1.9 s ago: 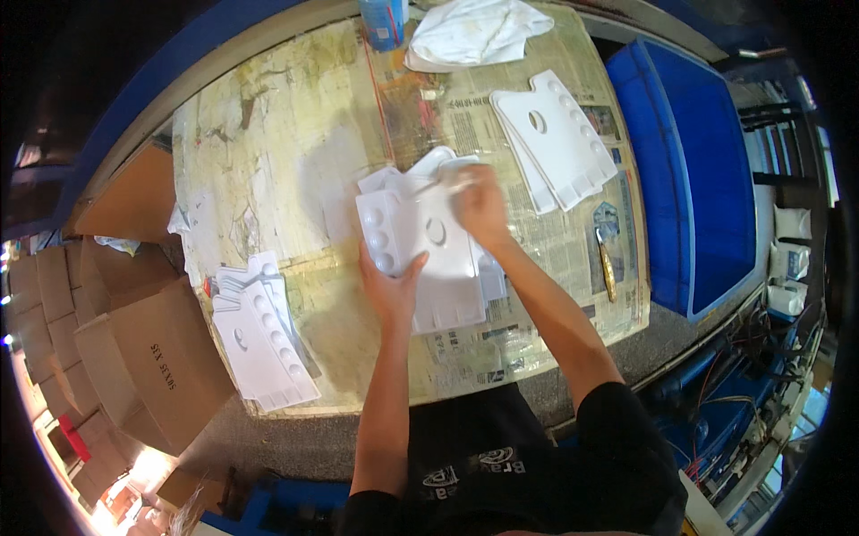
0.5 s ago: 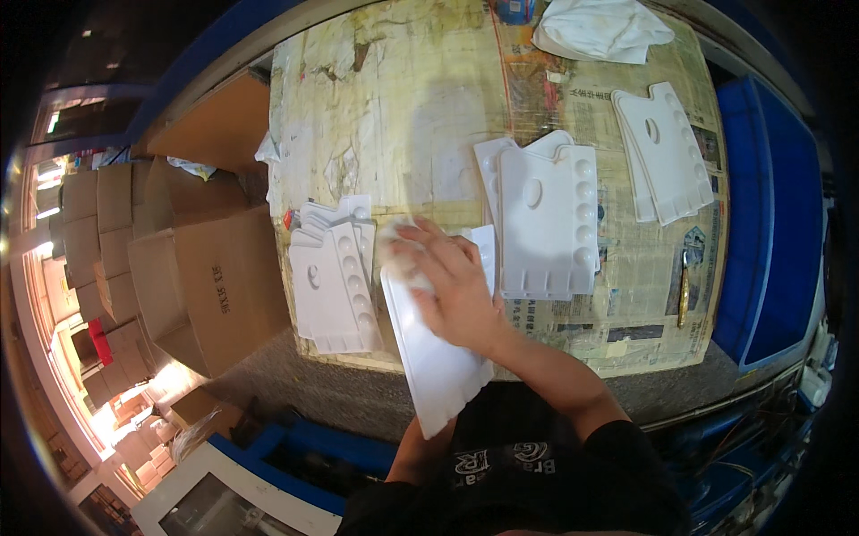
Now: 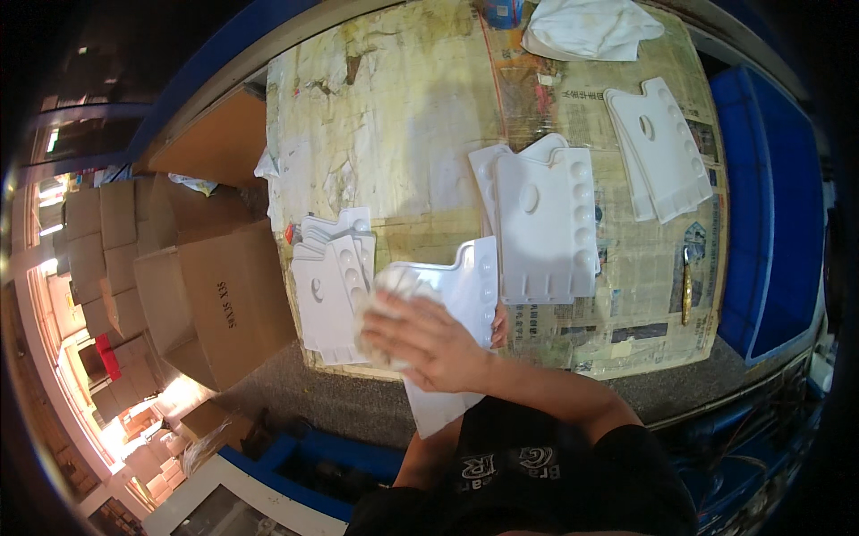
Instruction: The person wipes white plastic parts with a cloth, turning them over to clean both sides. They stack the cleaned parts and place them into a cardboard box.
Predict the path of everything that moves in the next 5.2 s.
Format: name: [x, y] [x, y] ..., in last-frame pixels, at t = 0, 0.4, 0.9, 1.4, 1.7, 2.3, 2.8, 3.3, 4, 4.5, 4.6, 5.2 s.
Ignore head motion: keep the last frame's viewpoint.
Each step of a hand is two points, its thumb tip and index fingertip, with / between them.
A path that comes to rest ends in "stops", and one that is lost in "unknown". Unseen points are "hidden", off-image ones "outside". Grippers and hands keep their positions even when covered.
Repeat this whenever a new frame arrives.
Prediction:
small off-white wiping cloth: [387, 311] [375, 317] [407, 368] [443, 216] [512, 200] [384, 255] [429, 258] [392, 398] [386, 384] [383, 396] [421, 354] [431, 374]
white plastic paint palette: [446, 322] [433, 312] [412, 312] [450, 329] [438, 325] [439, 326] [413, 322] [414, 304] [442, 292] [387, 307] [368, 318] [378, 335]
left hand: [472, 292]/[502, 317] [471, 289]/[501, 314] [431, 283]/[466, 303] [472, 290]/[504, 311] [448, 293]/[490, 302] [458, 281]/[490, 308] [412, 285]/[443, 294] [407, 283]/[438, 273] [450, 280]/[487, 280] [375, 272]/[398, 269] [360, 276]/[380, 272] [367, 293]/[373, 283]
right hand: [399, 340]/[363, 316] [396, 338]/[357, 317] [425, 404]/[393, 379] [444, 216]/[452, 203] [548, 173]/[515, 168] [404, 312]/[368, 287] [444, 313]/[419, 275] [407, 415]/[380, 398] [405, 375]/[370, 376] [422, 402]/[383, 397] [442, 375]/[409, 358] [446, 390]/[413, 373]

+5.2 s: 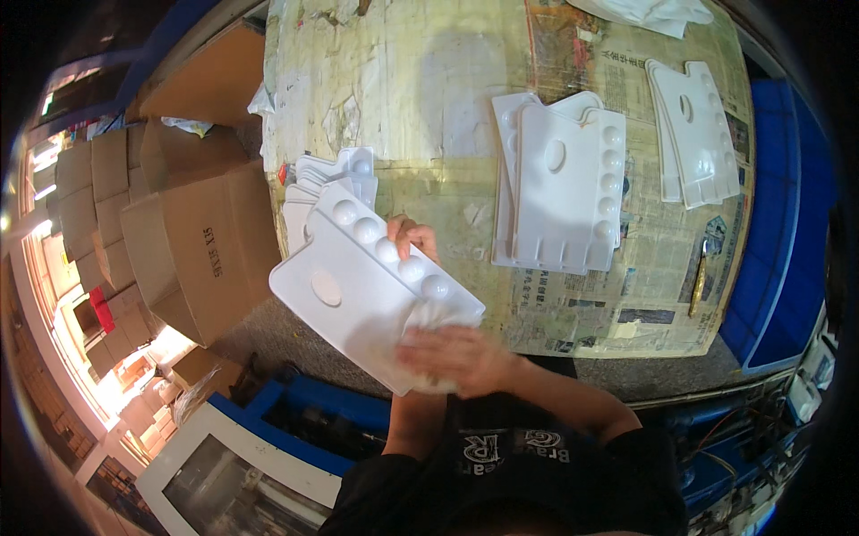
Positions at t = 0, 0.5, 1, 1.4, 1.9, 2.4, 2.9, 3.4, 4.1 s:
small off-white wiping cloth: [429, 338] [433, 245] [490, 136] [595, 224] [635, 223] [566, 98] [514, 118] [594, 129] [597, 131]
white plastic paint palette: [373, 288] [412, 299] [390, 336] [326, 255] stops
left hand: [364, 243]/[372, 232] [416, 251]/[430, 234] [380, 283]/[378, 264] [284, 288]/[266, 265] [504, 234]/[493, 205] [570, 230]/[559, 185] [561, 231]/[547, 196] [566, 228]/[556, 179] [564, 225]/[553, 178]
right hand: [445, 355]/[411, 337] [419, 298]/[424, 232] [482, 149]/[486, 137] [601, 221]/[587, 208] [629, 210]/[628, 193] [565, 125]/[566, 86] [509, 153]/[496, 122] [582, 163]/[600, 124] [580, 163]/[601, 125]

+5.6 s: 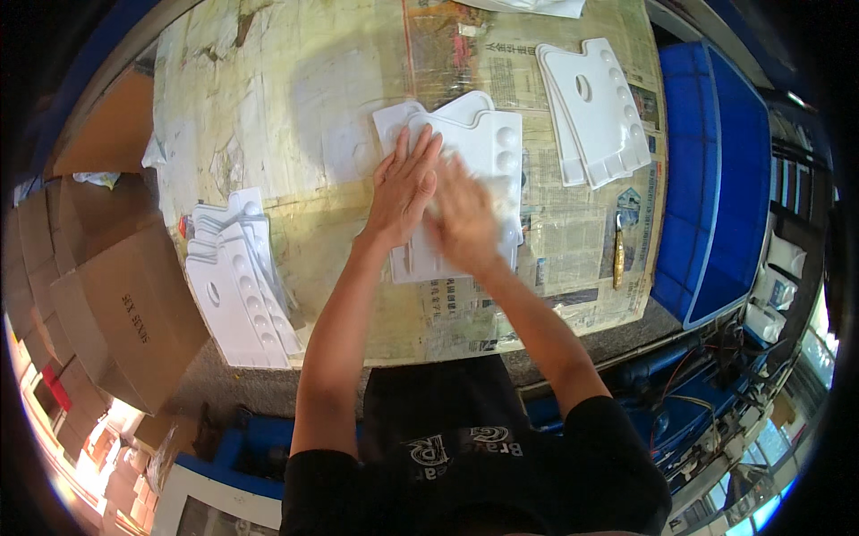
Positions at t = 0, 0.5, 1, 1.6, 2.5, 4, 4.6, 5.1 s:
small off-white wiping cloth: [466, 197] [537, 235] [496, 247] [334, 295] [309, 282] [519, 227] [472, 131] [459, 88]
white plastic paint palette: [463, 194] [463, 194] [446, 199] [350, 235] [255, 279] [240, 315] stops
left hand: [435, 176]/[436, 139] [419, 206]/[383, 177] [411, 228]/[392, 206] [342, 289]/[331, 266] [262, 334]/[254, 310] [462, 219]/[441, 179] [453, 223]/[437, 185] [447, 223]/[438, 190]
right hand: [436, 217]/[429, 182] [523, 235]/[525, 222] [472, 251]/[493, 211] [352, 310]/[320, 287] [342, 295]/[303, 282] [509, 239]/[515, 210] [461, 164]/[474, 126] [432, 122]/[457, 84]

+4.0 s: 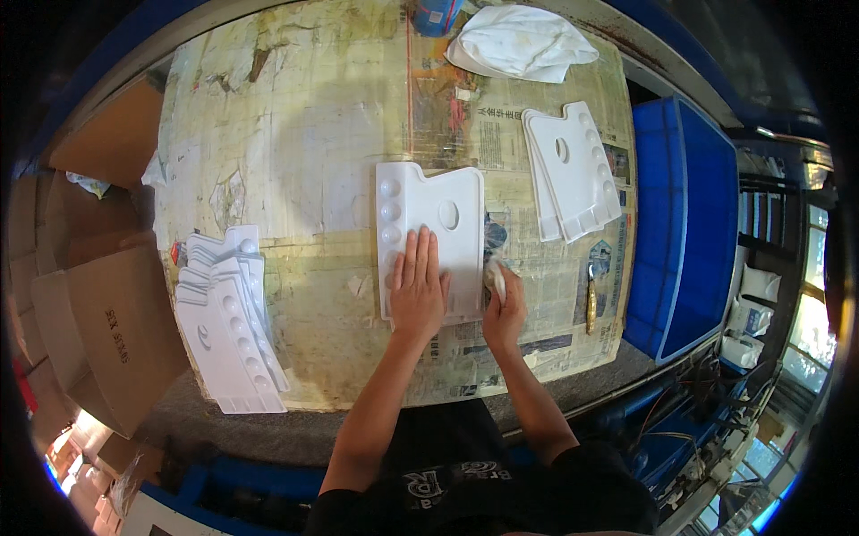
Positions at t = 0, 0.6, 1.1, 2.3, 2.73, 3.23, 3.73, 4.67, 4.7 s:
small off-white wiping cloth: [498, 279] [459, 189] [451, 149] [487, 325] [406, 337] [409, 318] [313, 329] [326, 238] [321, 241]
white plastic paint palette: [431, 241] [431, 241] [431, 241] [431, 241] [428, 243] [392, 243] [329, 279] [359, 308] [361, 308]
left hand: [446, 271]/[429, 233] [437, 275]/[424, 239] [431, 274]/[425, 243] [332, 229]/[316, 218] [387, 236]/[360, 228] [367, 265]/[363, 256] [323, 320]/[312, 293] [359, 339]/[343, 312] [359, 340]/[343, 312]
right hand: [489, 290]/[495, 263] [448, 220]/[461, 185] [424, 179]/[449, 145] [478, 337]/[476, 312] [426, 335]/[409, 318] [417, 338]/[418, 307] [332, 352]/[311, 325] [286, 297]/[311, 288] [288, 304]/[311, 292]

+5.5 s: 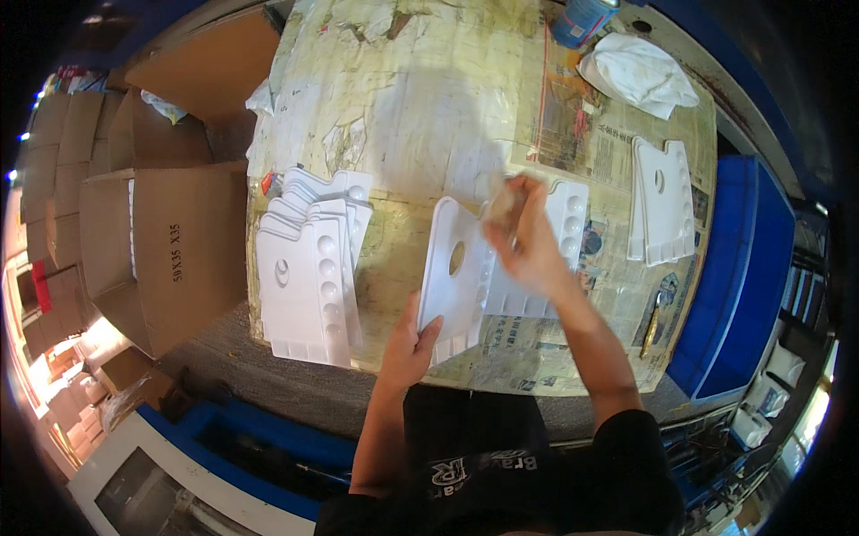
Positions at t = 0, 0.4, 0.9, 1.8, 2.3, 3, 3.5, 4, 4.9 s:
small off-white wiping cloth: [506, 208] [457, 269] [477, 242] [483, 251] [481, 225] [470, 203] [499, 185] [466, 254] [525, 315]
white plastic paint palette: [456, 281] [457, 269] [461, 267] [465, 273] [463, 274] [432, 277] [415, 276] [366, 253] [296, 291]
left hand: [439, 319]/[428, 286] [445, 325]/[436, 283] [445, 322]/[438, 278] [445, 329]/[444, 281] [444, 325]/[442, 281] [414, 315]/[403, 282] [401, 322]/[382, 291] [349, 315]/[306, 282] [269, 321]/[249, 296]
right hand: [489, 220]/[504, 188] [465, 286]/[456, 265] [484, 265]/[481, 253] [470, 237]/[478, 233] [467, 195]/[478, 199] [467, 190]/[470, 179] [495, 192]/[494, 172] [471, 238]/[472, 236] [519, 305]/[515, 294]

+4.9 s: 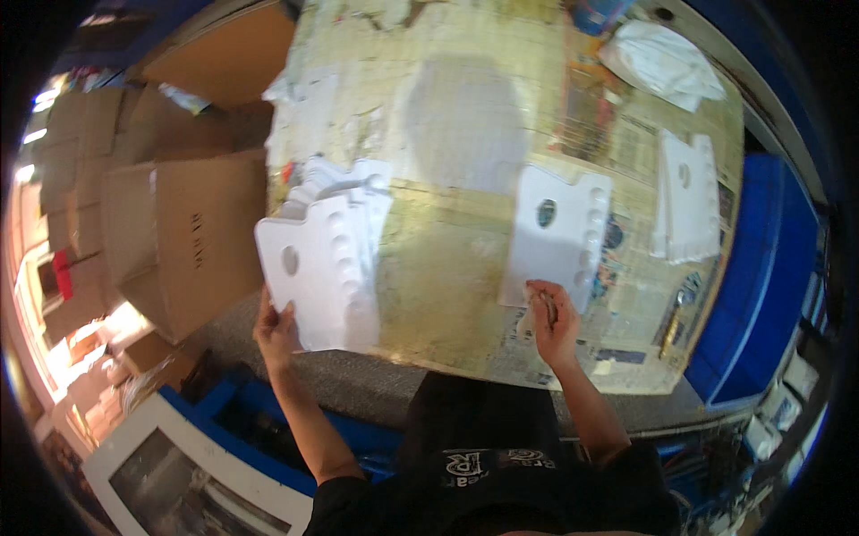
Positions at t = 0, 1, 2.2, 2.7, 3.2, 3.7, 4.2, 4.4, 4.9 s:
small off-white wiping cloth: [544, 308] [510, 180] [586, 273] [593, 278] [608, 272] [462, 279] [487, 259] [556, 237] [524, 257]
white plastic paint palette: [557, 239] [557, 239] [557, 239] [562, 237] [500, 244] [472, 255] [468, 255] [446, 278] [324, 280]
left hand: [289, 306]/[269, 282] [527, 324]/[536, 300] [508, 264]/[496, 244] [542, 223]/[531, 228] [457, 238]/[462, 230] [399, 283]/[435, 263] [408, 286]/[432, 268] [376, 317]/[378, 304] [338, 356]/[350, 318]
right hand: [538, 297]/[534, 286] [515, 214]/[500, 188] [564, 288]/[583, 260] [567, 292]/[583, 267] [605, 284]/[611, 263] [462, 314]/[453, 288] [495, 289]/[483, 264] [556, 259]/[549, 235] [533, 267]/[521, 255]

